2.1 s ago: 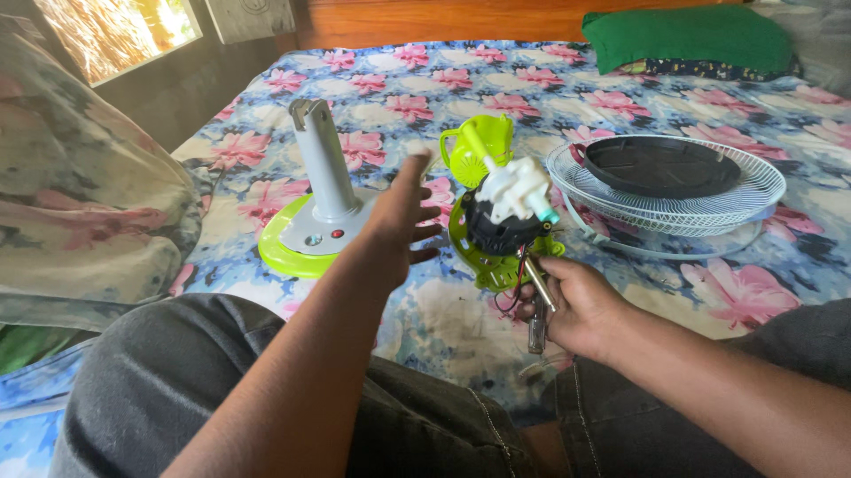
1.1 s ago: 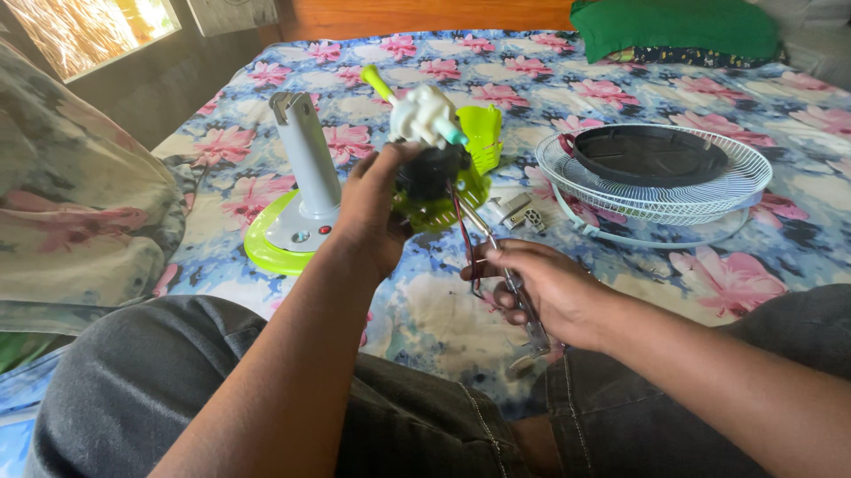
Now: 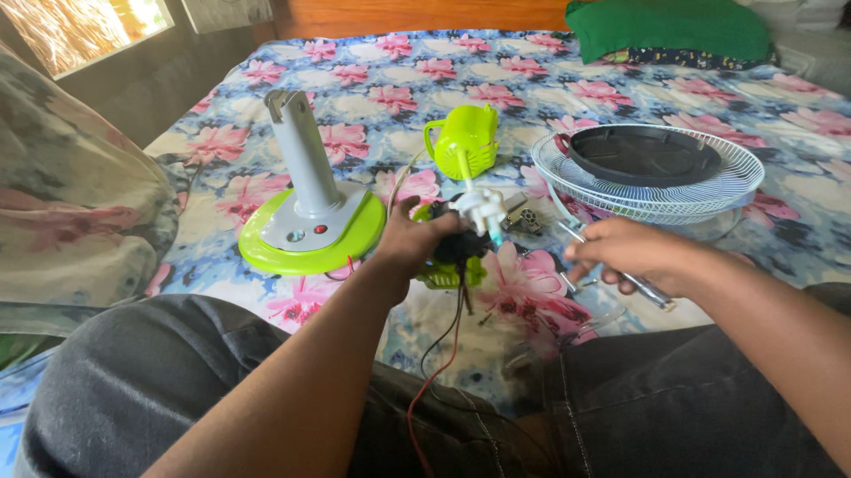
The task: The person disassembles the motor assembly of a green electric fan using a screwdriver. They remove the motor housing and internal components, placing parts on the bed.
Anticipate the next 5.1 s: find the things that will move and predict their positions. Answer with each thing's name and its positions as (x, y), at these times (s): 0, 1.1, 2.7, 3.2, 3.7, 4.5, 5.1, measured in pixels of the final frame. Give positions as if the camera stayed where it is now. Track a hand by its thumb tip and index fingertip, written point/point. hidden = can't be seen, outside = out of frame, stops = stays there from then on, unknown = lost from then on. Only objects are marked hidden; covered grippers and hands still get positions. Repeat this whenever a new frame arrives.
black fan motor with green mounting plate and wires: (453, 244) (452, 164) (368, 220) (358, 219) (398, 135) (397, 116) (470, 198)
white gearbox with green knob: (480, 208) (417, 121) (314, 212) (300, 207) (371, 74) (382, 48) (494, 163)
screwdriver with clear handle: (622, 272) (595, 241) hidden hidden hidden (619, 261) (582, 224)
left hand: (461, 223)/(419, 200) (406, 151)/(442, 153) (323, 232)/(368, 215) (307, 227)/(351, 216) (361, 110)/(374, 114) (373, 89)/(356, 93) (470, 182)/(447, 165)
right hand: (567, 254)/(571, 264) (569, 215)/(561, 211) unknown

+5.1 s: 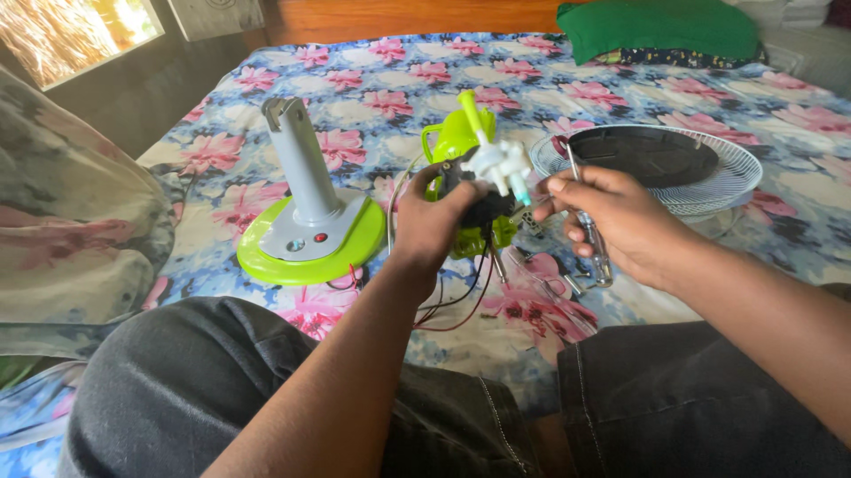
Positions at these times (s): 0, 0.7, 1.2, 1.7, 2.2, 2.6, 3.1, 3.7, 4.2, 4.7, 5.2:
black fan motor with green mounting plate and wires: (476, 202) (463, 200) (397, 150) (373, 159) (404, 177) (437, 200) (453, 202) (452, 203) (454, 207) (454, 215) (452, 218)
white gearbox with green knob: (500, 166) (504, 192) (393, 95) (356, 106) (396, 129) (469, 186) (492, 208) (493, 216) (494, 227) (491, 233) (489, 238)
screwdriver with clear handle: (589, 226) (601, 245) (474, 333) (537, 271) (590, 218) (589, 229) (574, 215) (570, 221) (570, 228) (553, 239) (551, 246)
left hand: (477, 186)/(451, 169) (480, 208)/(441, 176) (378, 128)/(347, 134) (349, 134)/(329, 153) (385, 156)/(357, 173) (452, 199)/(406, 179) (472, 222)/(430, 181) (471, 230)/(431, 177) (477, 243)/(439, 178) (480, 249)/(434, 185) (480, 253)/(434, 196)
right hand: (559, 187)/(545, 197) (559, 211)/(552, 216) (475, 353)/(469, 329) (497, 323)/(497, 314) (561, 212)/(555, 206) (569, 213)/(559, 209) (562, 204)/(540, 202) (559, 211)/(539, 207) (558, 218)/(532, 233) (552, 232)/(542, 244) (545, 237)/(537, 255)

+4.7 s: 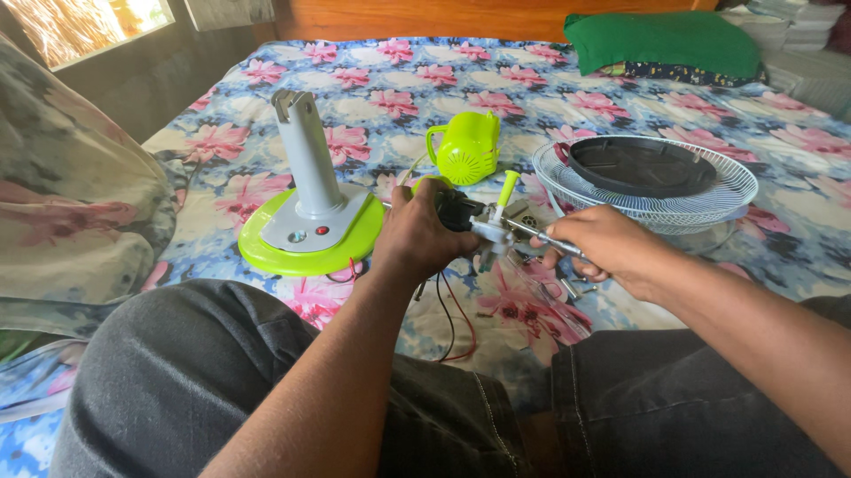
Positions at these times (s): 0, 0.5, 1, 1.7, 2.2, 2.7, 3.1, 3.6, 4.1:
black fan motor with green mounting plate and wires: (456, 212) (455, 215) (458, 221) (469, 228) (475, 234) (486, 239) (470, 228) (432, 212) (474, 240)
white gearbox with green knob: (492, 231) (489, 237) (490, 241) (502, 255) (510, 260) (524, 268) (507, 252) (468, 206) (513, 241)
screwdriver with clear handle: (552, 240) (549, 247) (539, 244) (566, 273) (579, 286) (571, 298) (580, 295) (570, 272) (563, 282)
left hand: (481, 247)/(438, 183) (480, 251)/(437, 194) (478, 255)/(438, 198) (491, 268)/(453, 204) (498, 272)/(463, 207) (502, 278)/(474, 214) (492, 261)/(451, 208) (461, 219)/(403, 195) (494, 244)/(450, 213)
right hand: (551, 234)/(541, 245) (545, 238)/(536, 255) (540, 250)/(541, 257) (535, 256)/(535, 268) (535, 246)/(539, 255) (528, 252)/(533, 260) (535, 260)/(539, 268) (535, 228)/(525, 237) (514, 232)/(523, 254)

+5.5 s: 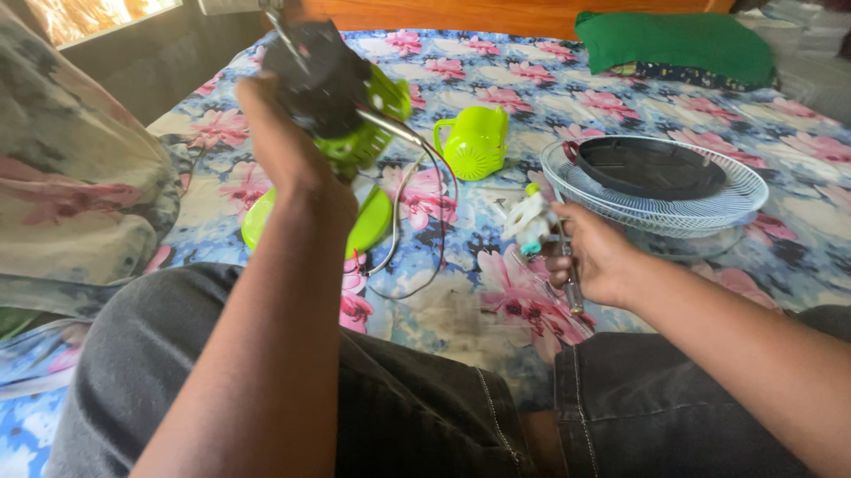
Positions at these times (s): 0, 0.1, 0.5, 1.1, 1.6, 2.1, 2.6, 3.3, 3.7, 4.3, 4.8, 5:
black fan motor with green mounting plate and wires: (323, 88) (269, 65) (214, 108) (344, 127) (433, 170) (385, 193) (430, 229) (430, 225) (429, 246) (429, 246) (431, 240) (432, 233)
white gearbox with green knob: (529, 220) (507, 227) (449, 215) (474, 223) stops
screwdriver with clear handle: (569, 268) (555, 269) (491, 243) (519, 253) (540, 233) (633, 251) (639, 279) (584, 251) (596, 243) (603, 230) (580, 248) (546, 225)
left hand: (259, 76)/(294, 74) (184, 51)/(233, 43) (116, 72)/(187, 75) (300, 108)/(326, 124) (397, 151)/(399, 169) (356, 173)/(360, 198) (421, 203)/(384, 225) (454, 227)/(404, 224) (435, 125)/(384, 102) (412, 113)/(375, 106) (438, 203)/(368, 226) (453, 231)/(386, 218)
right hand: (554, 206)/(546, 229) (531, 212)/(529, 235) (465, 196)/(462, 217) (477, 215)/(468, 221) (505, 244)/(505, 245) (561, 237)/(563, 242) (595, 297)/(602, 302) (554, 264)/(556, 269) (567, 254)/(560, 250) (581, 238)/(578, 231) (560, 232)/(552, 205) (553, 237)/(543, 224)

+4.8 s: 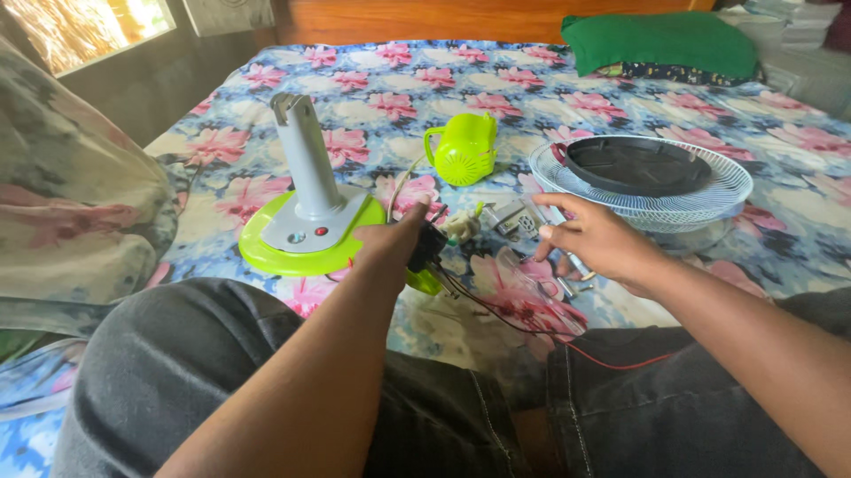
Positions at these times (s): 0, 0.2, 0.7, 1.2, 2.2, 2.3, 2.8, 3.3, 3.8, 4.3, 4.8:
black fan motor with green mounting plate and wires: (423, 247) (424, 240) (474, 258) (471, 258) (471, 269) stops
screwdriver with clear handle: (566, 250) (533, 229) (531, 240) (521, 248) (535, 273) (529, 276) (523, 268) (539, 282) (539, 287) (539, 283) (533, 277)
left hand: (430, 211)/(364, 235) (444, 238)/(381, 227) (468, 277)/(467, 214) (463, 275)/(461, 223) (456, 280)/(477, 236) stops
right hand: (545, 235)/(538, 210) (539, 240)/(530, 228) (535, 247)/(532, 252) (527, 253)/(529, 267) (526, 269)/(512, 278) (524, 266)/(510, 280) (518, 274)/(507, 265) (524, 271)/(509, 278) (517, 273)/(491, 281) (519, 265)/(496, 277) (520, 261)/(500, 275)

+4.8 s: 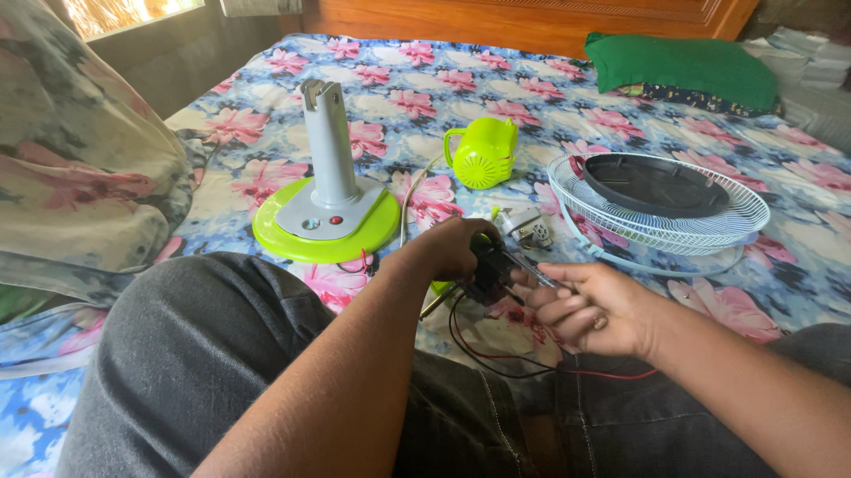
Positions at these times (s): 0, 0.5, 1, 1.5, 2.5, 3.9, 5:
right hand: (540, 266)/(518, 278) (541, 276)/(521, 285) (537, 277)/(528, 283) (538, 280)/(526, 285) (538, 278)/(527, 290) (545, 282)/(531, 271) (544, 269)/(536, 280)

